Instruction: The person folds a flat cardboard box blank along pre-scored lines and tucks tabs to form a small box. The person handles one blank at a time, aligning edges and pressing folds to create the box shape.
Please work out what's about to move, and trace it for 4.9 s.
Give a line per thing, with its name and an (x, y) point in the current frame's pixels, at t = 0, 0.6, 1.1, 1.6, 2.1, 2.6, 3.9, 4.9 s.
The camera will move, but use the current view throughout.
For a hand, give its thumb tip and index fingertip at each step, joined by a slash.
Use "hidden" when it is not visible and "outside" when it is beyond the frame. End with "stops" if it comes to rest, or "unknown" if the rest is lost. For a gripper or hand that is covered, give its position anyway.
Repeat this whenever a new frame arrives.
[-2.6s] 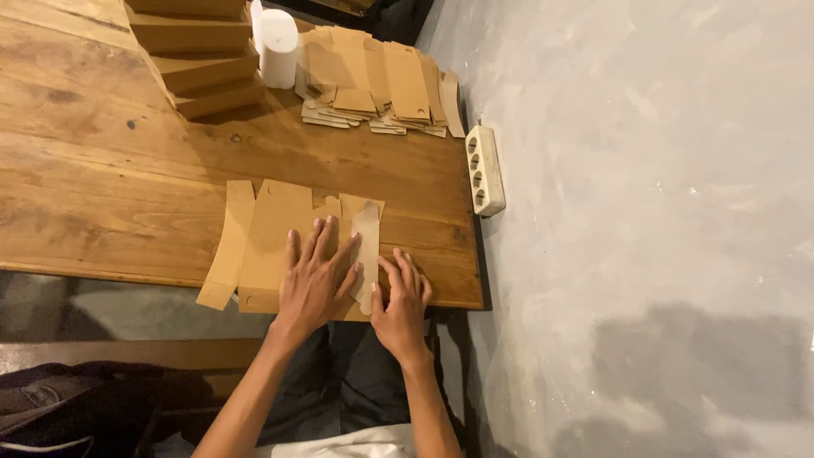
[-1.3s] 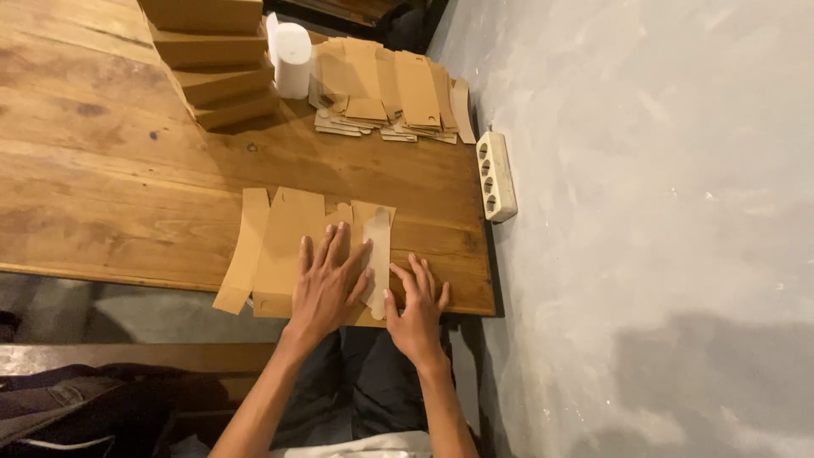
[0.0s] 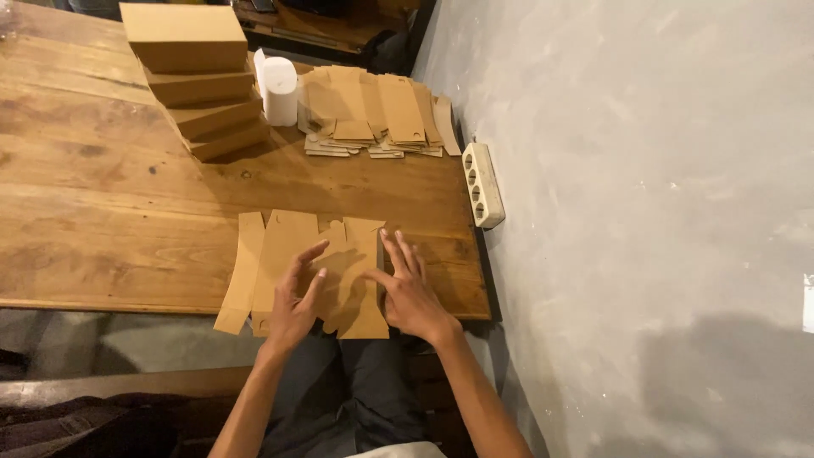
flat cardboard box blank: (313, 270) (317, 229) (353, 227) stops
left hand: (325, 271)/(327, 243) (366, 325)/(373, 302) (368, 304)/(372, 274) (385, 313)/(377, 269) (381, 316)/(382, 274) (381, 319)/(379, 276) stops
right hand: (393, 295)/(365, 277) (391, 253)/(398, 245) (389, 279)/(392, 287) (389, 285)/(385, 276) (384, 275)/(393, 272) (385, 276)/(389, 268) (390, 287)/(390, 276) (389, 287)/(390, 276)

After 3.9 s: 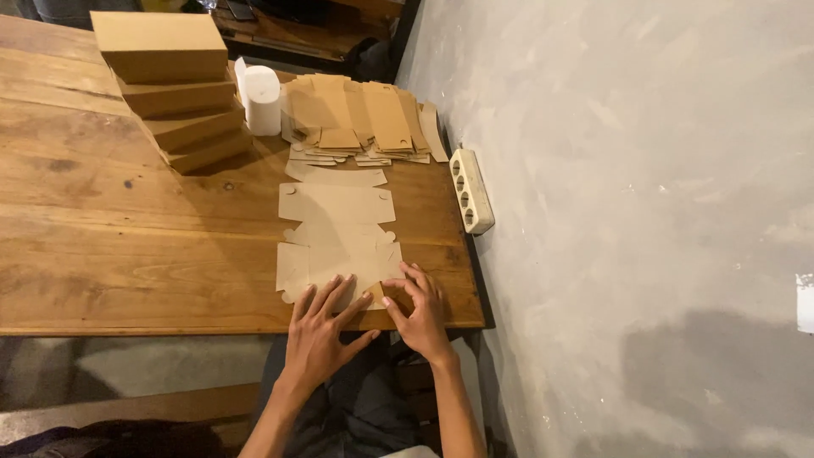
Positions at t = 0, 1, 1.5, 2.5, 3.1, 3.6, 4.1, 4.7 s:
left hand: (377, 332)/(372, 293) (377, 331)/(372, 294) (378, 331)/(371, 294) (312, 325)/(276, 293) (314, 320)/(312, 301) (307, 293)/(294, 282) (309, 307)/(297, 285) (312, 294)/(298, 270)
right hand: (383, 298)/(383, 286) (383, 298)/(382, 287) (376, 276)/(389, 279) (377, 290)/(355, 260) (339, 284)/(359, 252) (328, 291)/(360, 252) stops

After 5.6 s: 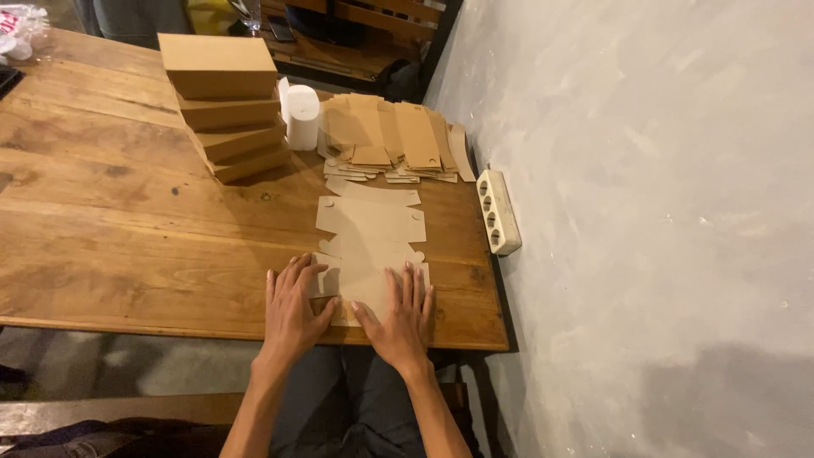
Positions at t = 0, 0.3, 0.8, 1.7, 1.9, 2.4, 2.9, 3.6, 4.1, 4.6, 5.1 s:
left hand: (335, 300)/(324, 268) (331, 321)/(321, 288) (333, 317)/(311, 279) (334, 316)/(315, 282) (333, 311)/(323, 277) (326, 319)/(340, 308) (337, 308)/(330, 303) (356, 310)/(341, 279) (406, 334)/(380, 287) (407, 355)/(398, 301) (406, 357)/(395, 304)
right hand: (355, 305)/(387, 268) (354, 305)/(387, 267) (354, 304)/(387, 267) (356, 305)/(388, 268) (364, 306)/(392, 273) (416, 319)/(405, 308) (407, 305)/(418, 306) (402, 298)/(399, 295) (407, 288)/(411, 277) (406, 309)/(409, 292) (406, 291)/(422, 269)

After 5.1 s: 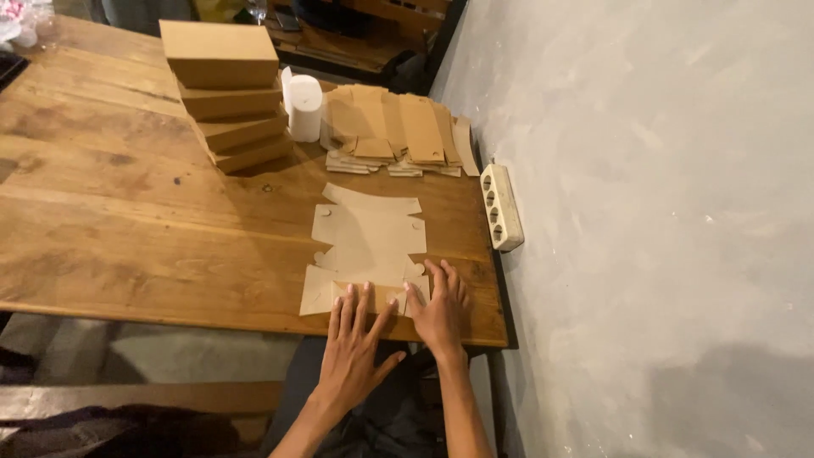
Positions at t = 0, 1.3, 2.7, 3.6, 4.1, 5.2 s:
left hand: (406, 351)/(396, 298) (398, 348)/(399, 296) (388, 351)/(382, 298) (340, 300)/(330, 281) (334, 291)/(327, 274) (332, 291)/(322, 257)
right hand: (407, 285)/(424, 264) (404, 306)/(418, 285) (398, 294)/(385, 266) (350, 294)/(368, 269) stops

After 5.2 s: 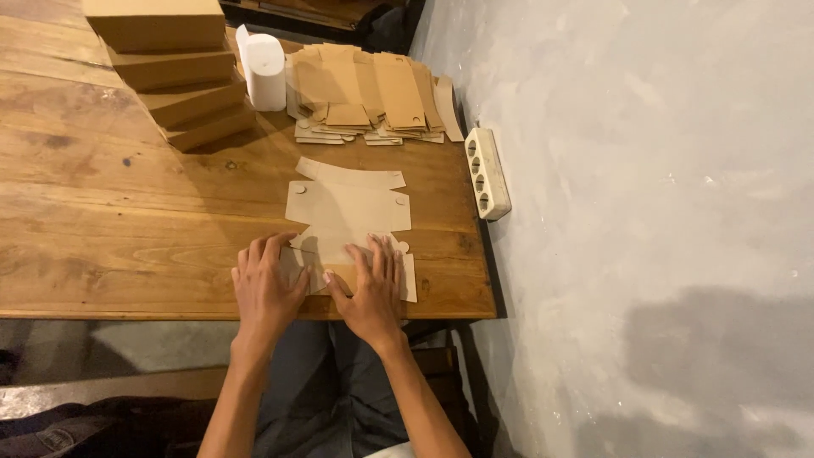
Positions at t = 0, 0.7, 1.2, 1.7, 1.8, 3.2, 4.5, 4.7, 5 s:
flat cardboard box blank: (347, 235) (348, 235) (346, 237) (347, 237) (346, 238) (347, 249) (343, 244) (331, 249) (339, 257)
left hand: (308, 274)/(293, 239) (306, 270)/(287, 246) (305, 272)/(295, 274) (313, 284)/(310, 272) (320, 282)/(318, 272) (335, 313)/(341, 291) (364, 317)/(365, 307) (387, 320)/(370, 294) (357, 293)/(354, 266)
right hand: (323, 275)/(346, 248) (324, 276)/(347, 249) (325, 278)/(346, 251) (335, 276)/(351, 252) (345, 274)/(359, 248) (383, 296)/(379, 293) (386, 293)/(390, 319) (400, 282)/(400, 297) (421, 260)/(422, 244)

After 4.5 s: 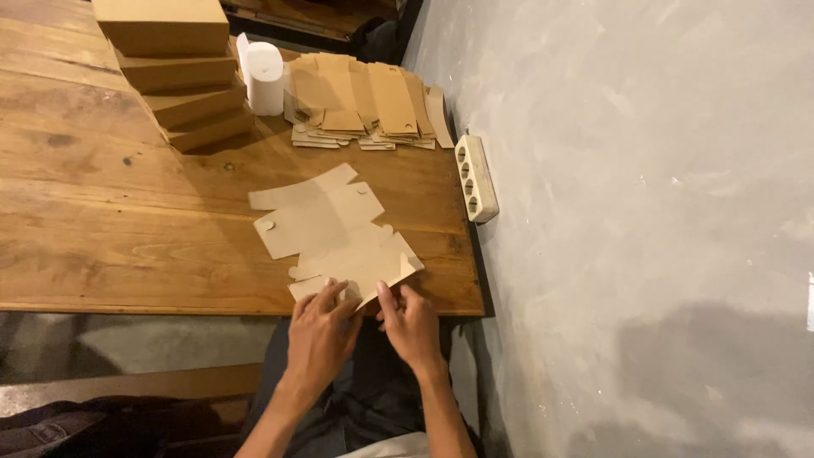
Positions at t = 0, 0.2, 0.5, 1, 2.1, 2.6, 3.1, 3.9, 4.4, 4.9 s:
flat cardboard box blank: (340, 242) (328, 246) (336, 254) (329, 254) (336, 254) (314, 243) (313, 239) stops
left hand: (359, 312)/(360, 303) (381, 314)/(365, 289) (353, 289)/(349, 263) (328, 284)/(292, 242) (384, 330)/(371, 255) (361, 306)/(350, 248) (348, 252)/(348, 247) (360, 243)/(365, 236) (359, 246)/(365, 237) (367, 253)/(369, 250)
right hand: (381, 287)/(384, 314) (394, 278)/(394, 293) (414, 258)/(414, 243) (368, 265)/(371, 240) (389, 272)/(400, 246) (411, 279)/(392, 264) (401, 276)/(395, 266) (378, 254)/(383, 247) (378, 259)/(383, 252) (373, 262)/(383, 253)

